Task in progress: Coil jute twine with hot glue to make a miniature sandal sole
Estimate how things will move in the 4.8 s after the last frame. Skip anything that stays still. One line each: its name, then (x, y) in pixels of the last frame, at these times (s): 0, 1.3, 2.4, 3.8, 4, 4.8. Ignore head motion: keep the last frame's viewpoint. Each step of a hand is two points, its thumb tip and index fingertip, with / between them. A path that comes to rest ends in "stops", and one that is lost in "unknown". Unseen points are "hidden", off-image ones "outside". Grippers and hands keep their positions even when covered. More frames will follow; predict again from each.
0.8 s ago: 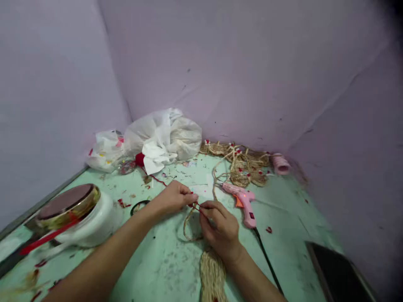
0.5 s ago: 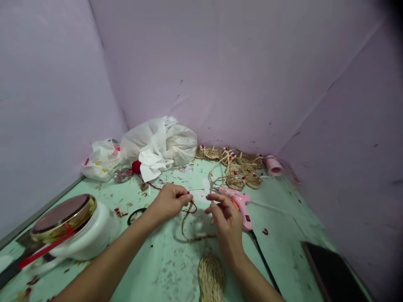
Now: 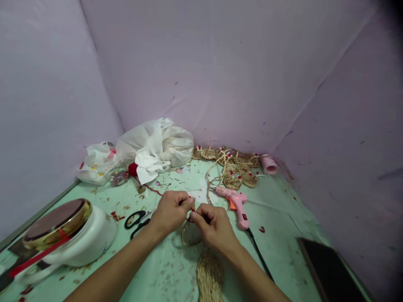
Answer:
black-handled scissors: (140, 220) (140, 220) (140, 220) (144, 214) (144, 212) (172, 249)
length of jute twine: (185, 242) (189, 242) (187, 243) (202, 239) (202, 238) (203, 199)
red yarn strand: (154, 190) (152, 191) (173, 213) (169, 203) (168, 202) (154, 209)
left hand: (194, 200)/(183, 211) (192, 206)/(193, 218) (163, 176)/(165, 187) (139, 222)/(144, 214) (154, 211)/(149, 199) (173, 255)/(177, 258)
right hand: (191, 213)/(195, 226) (196, 203)/(197, 206) (211, 199)/(212, 203) (193, 207)/(198, 202) (194, 208)/(196, 202) (183, 218)/(190, 222)

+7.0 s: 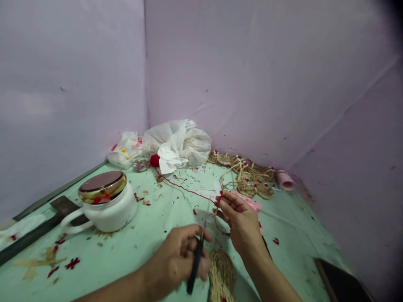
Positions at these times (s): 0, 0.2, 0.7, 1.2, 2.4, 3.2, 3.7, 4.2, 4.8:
black-handled scissors: (200, 247) (204, 254) (201, 238) (200, 239) (197, 236) (197, 235) (182, 218) (157, 189) (167, 184)
length of jute twine: (218, 226) (216, 227) (215, 240) (214, 243) (208, 241) (209, 241) (221, 233) (233, 228) (224, 235)
red yarn strand: (185, 189) (186, 190) (182, 193) (181, 192) (181, 195) (181, 196) (183, 196) (161, 177) (159, 178)
left hand: (209, 266)/(209, 240) (214, 280)/(216, 255) (207, 265)/(210, 243) (204, 269)/(210, 244) (199, 263)/(206, 237) (197, 261)/(206, 235) (192, 218)/(195, 224) (163, 188)/(163, 188) (163, 199)/(165, 197)
right hand: (217, 200)/(222, 193) (218, 201)/(223, 196) (208, 207)/(212, 201) (205, 209)/(210, 205) (203, 211)/(207, 207) (205, 210)/(210, 206) (219, 202)/(224, 197) (233, 195)/(239, 190) (219, 204)/(221, 197)

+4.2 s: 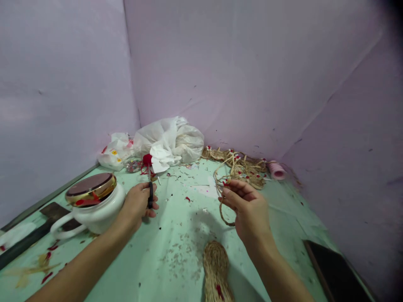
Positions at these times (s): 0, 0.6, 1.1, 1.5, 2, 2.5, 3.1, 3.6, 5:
black-handled scissors: (150, 189) (161, 183) (148, 195) stops
coiled jute sole: (217, 274) (217, 274) (217, 274) (217, 274) (217, 274) (217, 274) (217, 281) (223, 230) (218, 236)
length of jute twine: (223, 219) (214, 227) (219, 221) (219, 223) (199, 194) (193, 202) (190, 194) (194, 208) (216, 190)
left hand: (156, 187)/(157, 187) (157, 197)/(159, 196) (178, 164)/(179, 183) (205, 182)/(201, 177) (202, 183)/(196, 188) (181, 157)/(176, 164) (174, 151)/(174, 156) (184, 166)/(186, 171) (214, 241)/(225, 227)
right hand: (222, 188)/(228, 183) (209, 198)/(211, 191) (215, 192)/(217, 186) (212, 194)/(213, 187) (200, 200)/(198, 200) (222, 194)/(216, 185) (222, 272)/(234, 268) (224, 255)/(228, 244) (229, 250)/(224, 240)

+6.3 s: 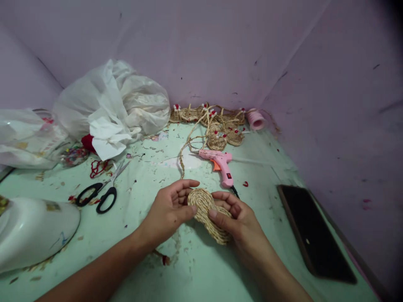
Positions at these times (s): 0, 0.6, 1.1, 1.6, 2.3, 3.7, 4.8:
coiled jute sole: (209, 216) (204, 211) (205, 207) (205, 205) (215, 201) (204, 237) (204, 237)
length of jute twine: (183, 170) (183, 170) (183, 170) (183, 170) (125, 251) (165, 223) (171, 212)
left hand: (202, 210)/(200, 185) (200, 199)/(195, 182) (195, 189)/(192, 180) (175, 174)/(172, 164) (76, 178)/(84, 172) (138, 240)/(151, 235) (155, 274)/(153, 274)
right hand: (208, 210)/(212, 196) (208, 211)/(210, 203) (222, 201)/(212, 192) (232, 207)/(229, 197) (214, 217)/(217, 203) (167, 230)/(173, 227) (156, 247)/(153, 242)

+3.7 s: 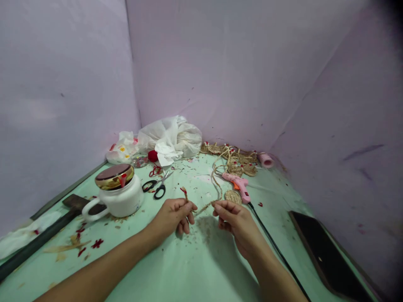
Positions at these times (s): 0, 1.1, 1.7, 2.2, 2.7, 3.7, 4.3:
coiled jute sole: (233, 199) (233, 199) (234, 204) (222, 219) stops
length of jute twine: (207, 206) (212, 199) (207, 198) (214, 197) (212, 202) (211, 215) (212, 217)
left hand: (197, 204)/(196, 212) (206, 224)/(200, 232) (197, 206)/(192, 214) (206, 217)/(204, 225) (206, 233)/(217, 231) (203, 216)/(209, 219) (204, 219)/(209, 223)
right hand: (213, 202)/(213, 207) (203, 215)/(198, 217) (230, 216)/(235, 214) (248, 222)/(243, 222) (243, 208)/(232, 204) (227, 215)/(217, 216) (230, 215)/(216, 214)

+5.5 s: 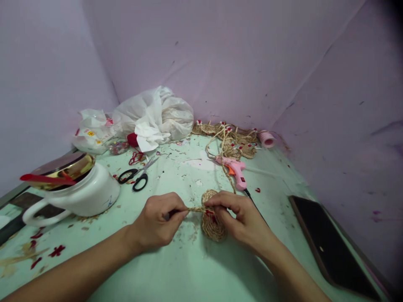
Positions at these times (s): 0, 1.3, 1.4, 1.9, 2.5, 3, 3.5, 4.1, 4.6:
length of jute twine: (196, 210) (194, 209) (193, 208) (194, 209) (193, 212) (196, 211) (233, 213) (240, 202) (236, 202)
left hand: (185, 211)/(187, 217) (187, 212)/(190, 205) (186, 212)/(190, 206) (184, 210)/(186, 214) (188, 211)/(192, 213) (189, 212)/(192, 215) (194, 202)/(201, 203) (207, 225)/(206, 227) (207, 226)/(206, 231)
right hand: (219, 207)/(203, 208) (207, 211)/(201, 209) (207, 211)/(201, 210) (206, 211)/(200, 211) (203, 214)/(196, 215) (207, 214)/(204, 222) (246, 224)/(244, 228) (230, 218)/(231, 230) (221, 217)/(222, 230)

